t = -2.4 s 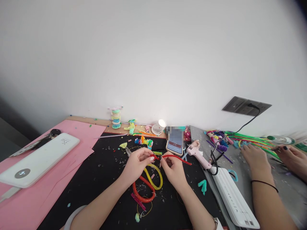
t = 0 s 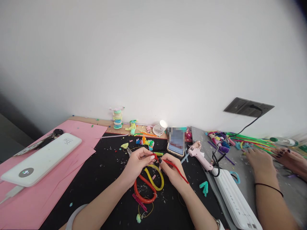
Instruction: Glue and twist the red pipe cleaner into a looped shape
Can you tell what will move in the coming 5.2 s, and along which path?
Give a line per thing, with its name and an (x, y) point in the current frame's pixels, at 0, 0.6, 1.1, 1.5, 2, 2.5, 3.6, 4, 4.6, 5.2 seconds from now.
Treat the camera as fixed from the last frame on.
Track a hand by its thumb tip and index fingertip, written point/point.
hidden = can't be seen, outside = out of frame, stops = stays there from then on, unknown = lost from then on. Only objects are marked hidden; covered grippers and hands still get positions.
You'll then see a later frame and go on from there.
red pipe cleaner: (167, 162) (168, 162) (168, 162) (168, 162) (168, 162) (168, 162) (172, 154) (170, 154) (168, 152) (153, 135)
left hand: (155, 156)/(152, 156) (155, 156)/(153, 156) (156, 157)/(154, 155) (156, 158)/(154, 156) (156, 157)/(153, 156) (156, 158)/(153, 157) (160, 161)/(157, 158) (159, 162)/(158, 162) (162, 168)/(159, 170) (153, 152)/(151, 152)
right hand: (161, 160)/(161, 168) (161, 160)/(161, 167) (161, 160)/(162, 167) (161, 160)/(161, 166) (161, 160)/(161, 167) (161, 160)/(161, 167) (163, 159)/(165, 167) (163, 160)/(166, 168) (164, 158)/(167, 168) (201, 157)/(205, 149)

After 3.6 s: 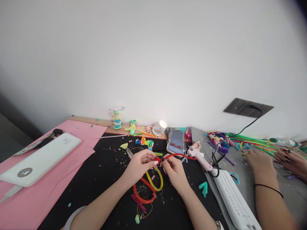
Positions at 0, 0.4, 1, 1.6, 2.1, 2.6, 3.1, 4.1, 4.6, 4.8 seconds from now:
red pipe cleaner: (172, 155) (170, 154) (168, 153) (153, 135) (148, 134) (148, 133) (151, 134) (156, 136) stops
pink hot glue gun: (199, 156) (199, 156) (199, 156) (197, 153) (199, 152) (203, 151) (193, 146) (177, 158) stops
left hand: (159, 162)/(156, 158) (159, 163)/(157, 162) (161, 168)/(158, 171) (152, 152)/(150, 153) (149, 150)/(147, 149) (148, 150)/(147, 149) (150, 151)/(149, 150) (153, 155)/(152, 154) stops
right hand: (163, 159)/(164, 168) (163, 160)/(165, 168) (163, 159)/(166, 168) (200, 157)/(205, 149) (203, 161)/(205, 153) (205, 159)/(207, 152) (188, 152)/(186, 146) (178, 161)/(171, 165) stops

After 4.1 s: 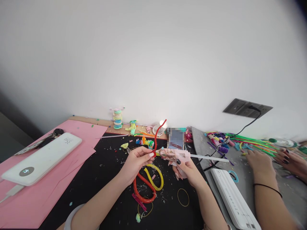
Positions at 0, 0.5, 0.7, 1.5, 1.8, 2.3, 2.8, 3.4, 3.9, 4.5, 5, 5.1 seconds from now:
red pipe cleaner: (156, 136) (156, 136) (156, 137) (156, 136) (155, 136) (154, 135) (153, 135) (147, 131) (147, 132) (152, 134) (173, 158) (173, 158)
pink hot glue gun: (177, 157) (178, 156) (179, 156) (177, 157) (177, 157) (178, 158) (176, 158) (195, 147) (199, 150) (195, 153) (199, 157) (199, 157)
left hand: (153, 154)/(152, 154) (154, 155)/(152, 154) (154, 155)/(153, 155) (153, 154)/(152, 153) (153, 154)/(151, 153) (153, 153)/(151, 152) (152, 153)/(151, 152) (148, 149)/(146, 147) (149, 149)/(147, 148) (151, 151)/(150, 151) (161, 168)/(162, 171) (162, 168)/(162, 171)
right hand: (178, 160)/(172, 165) (179, 160)/(172, 162) (179, 159)/(172, 162) (178, 161)/(172, 165) (178, 161)/(172, 165) (178, 161)/(173, 166) (177, 162)/(172, 166) (190, 151)/(185, 148) (200, 155)/(203, 150) (198, 158)/(200, 151) (173, 157)/(171, 158) (172, 156)/(171, 161)

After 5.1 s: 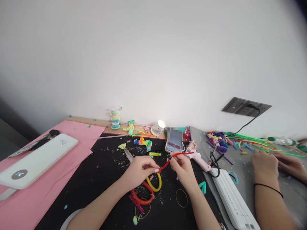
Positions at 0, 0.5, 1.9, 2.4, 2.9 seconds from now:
red pipe cleaner: (171, 158) (170, 159) (156, 165) (153, 165) (152, 164)
left hand: (159, 168)/(160, 171) (155, 159)/(154, 159) (150, 153)/(149, 151) (151, 154)/(150, 152) (153, 156)/(153, 154)
right hand: (170, 157)/(170, 161) (172, 158)/(175, 166) (158, 168)/(157, 174) (155, 169)/(151, 173) (154, 169)/(149, 172)

